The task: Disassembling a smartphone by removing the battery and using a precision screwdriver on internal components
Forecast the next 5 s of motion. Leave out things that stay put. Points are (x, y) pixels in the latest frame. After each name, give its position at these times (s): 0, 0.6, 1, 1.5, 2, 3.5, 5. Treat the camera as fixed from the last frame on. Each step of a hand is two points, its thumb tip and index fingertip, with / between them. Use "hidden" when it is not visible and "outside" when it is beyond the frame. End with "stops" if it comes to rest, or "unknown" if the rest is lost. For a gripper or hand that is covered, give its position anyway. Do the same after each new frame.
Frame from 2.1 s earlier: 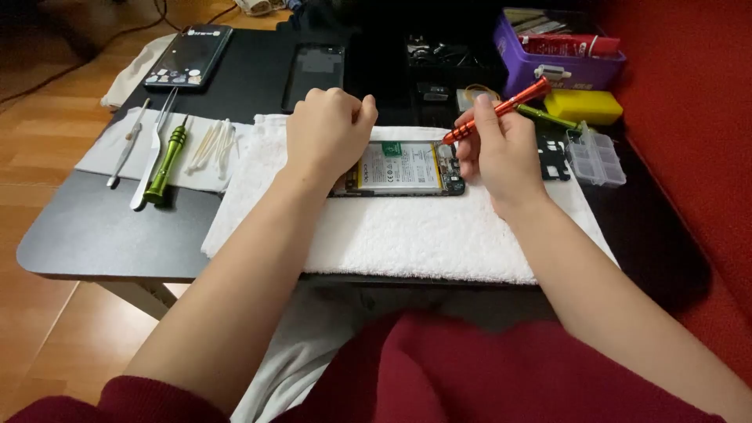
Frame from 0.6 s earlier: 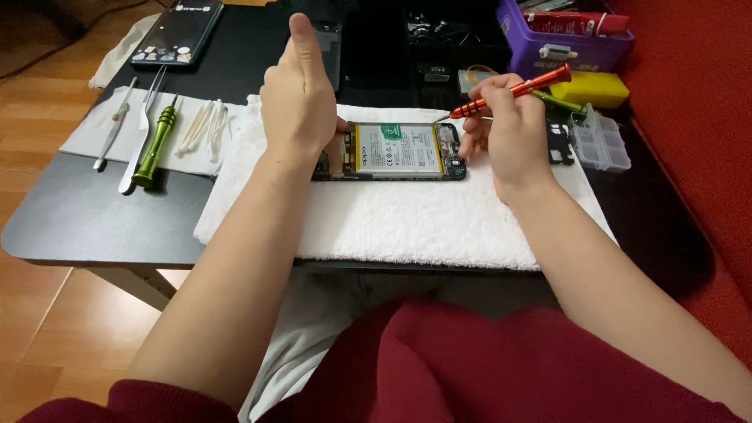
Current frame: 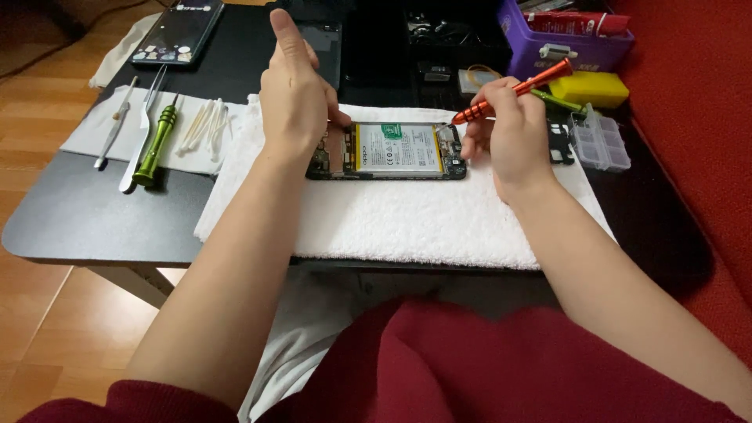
red precision screwdriver: (511, 93) (502, 93) (498, 96) (498, 102) (503, 107) (506, 102) (512, 108)
left hand: (272, 26)/(314, 73) (294, 31)/(345, 75) (297, 30)/(350, 74) (308, 29)/(357, 84) (317, 33)/(358, 95) (322, 36)/(362, 100) (338, 46)/(366, 109)
right hand: (488, 91)/(485, 109) (478, 85)/(485, 122) (469, 89)/(480, 125) (468, 91)/(490, 151) (466, 98)/(463, 148) (472, 96)/(470, 96) (504, 81)/(485, 129)

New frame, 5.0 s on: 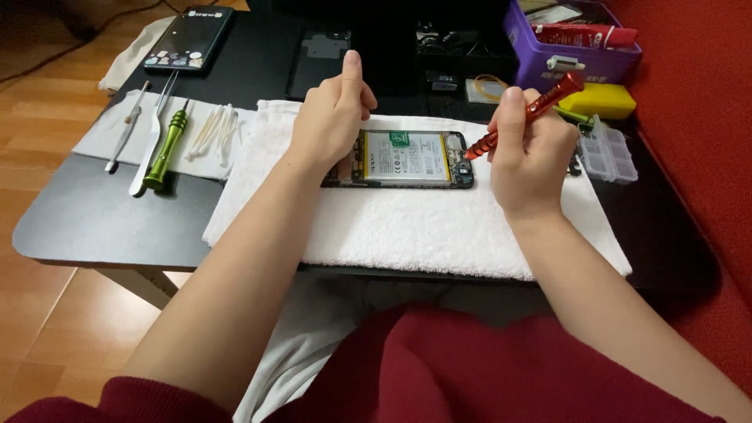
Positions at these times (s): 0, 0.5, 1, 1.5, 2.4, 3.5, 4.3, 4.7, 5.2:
red precision screwdriver: (523, 119) (524, 122) (525, 118) (535, 135) (529, 130) (533, 142) (531, 148) (532, 146) (522, 136)
left hand: (351, 55)/(376, 116) (352, 57)/(375, 115) (354, 55)/(375, 115) (357, 58)/(379, 120) (357, 51)/(390, 119) (364, 58)/(391, 118) (361, 59)/(390, 119) (413, 113)/(400, 130) (422, 183)/(407, 134)
right hand: (515, 92)/(495, 138) (509, 97)/(510, 148) (502, 96)/(508, 139) (548, 93)/(495, 144) (502, 118)/(494, 147) (519, 125)/(514, 152) (512, 131)/(515, 154) (519, 125)/(510, 153) (513, 114)/(493, 138)

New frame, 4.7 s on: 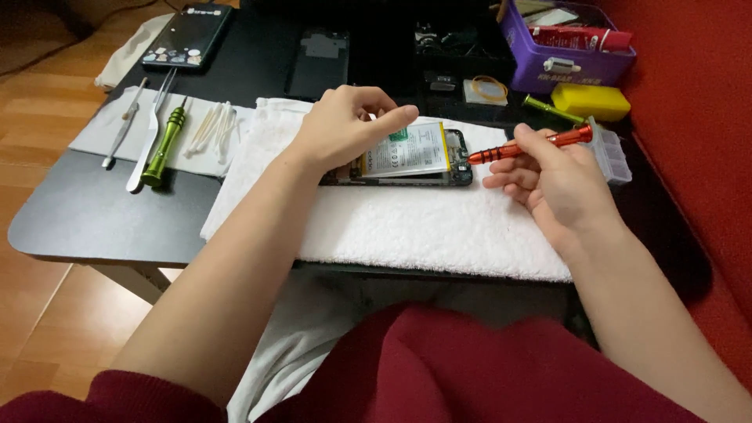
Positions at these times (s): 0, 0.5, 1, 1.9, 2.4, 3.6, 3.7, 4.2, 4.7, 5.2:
white phone battery with yellow edges: (404, 149) (408, 150) (412, 136) (353, 78) (335, 67) (302, 38) (300, 39) (304, 44) (309, 47) (310, 49)
left hand: (413, 111)/(399, 128) (421, 181)/(406, 132) (423, 174)/(409, 125) (339, 68)/(351, 85) (329, 64)/(337, 60) (290, 45)/(295, 39) (288, 45)/(291, 39) (297, 48)/(304, 38) (302, 50)/(305, 42) (302, 49)/(306, 49)
right hand: (516, 125)/(507, 152) (511, 114)/(491, 137) (525, 120)/(500, 114) (508, 137)/(485, 132) stops

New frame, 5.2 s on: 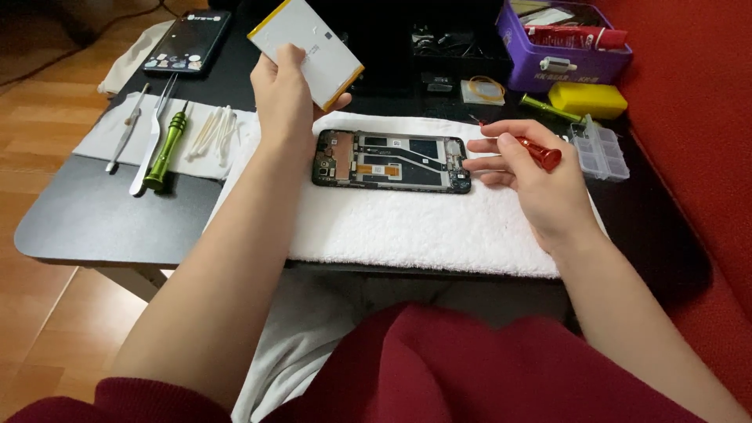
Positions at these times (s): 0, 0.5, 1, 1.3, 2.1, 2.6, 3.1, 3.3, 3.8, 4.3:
white phone battery with yellow edges: (305, 53) (305, 53) (318, 51) (324, 54) stops
left hand: (297, 54)/(302, 54) (296, 54)/(304, 52) (314, 55)/(320, 44) (319, 56)/(325, 44) (322, 60)/(328, 49) stops

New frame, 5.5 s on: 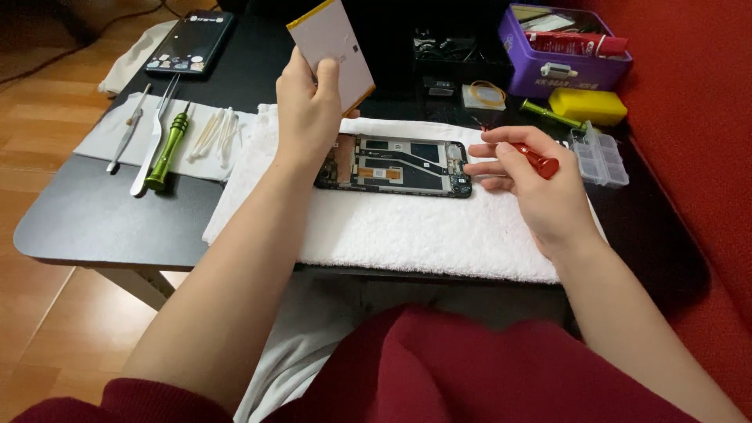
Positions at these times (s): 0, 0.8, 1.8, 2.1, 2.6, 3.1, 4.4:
left hand: (329, 62)/(337, 47) (332, 66)/(338, 45) (321, 65)/(324, 50) (324, 67)/(322, 56) (326, 69)/(331, 44) (318, 69)/(323, 39) (321, 63)/(324, 42)

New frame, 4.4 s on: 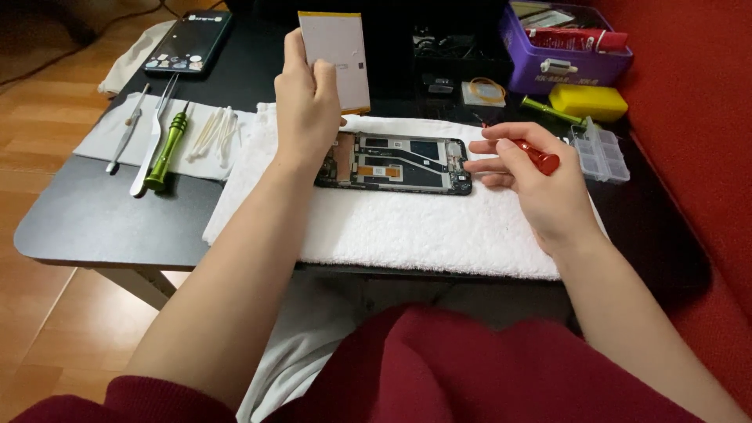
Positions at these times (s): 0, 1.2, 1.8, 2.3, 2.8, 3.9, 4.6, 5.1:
white phone battery with yellow edges: (334, 63) (335, 62) (335, 62) (331, 60) (332, 60) (333, 64) (319, 86) (317, 82)
left hand: (320, 61)/(323, 40) (318, 63)/(324, 42) (319, 62)/(323, 37) (317, 63)/(317, 35) (317, 61)/(319, 36) (323, 66)/(322, 42) (321, 82)/(290, 57) (325, 92)/(259, 58)

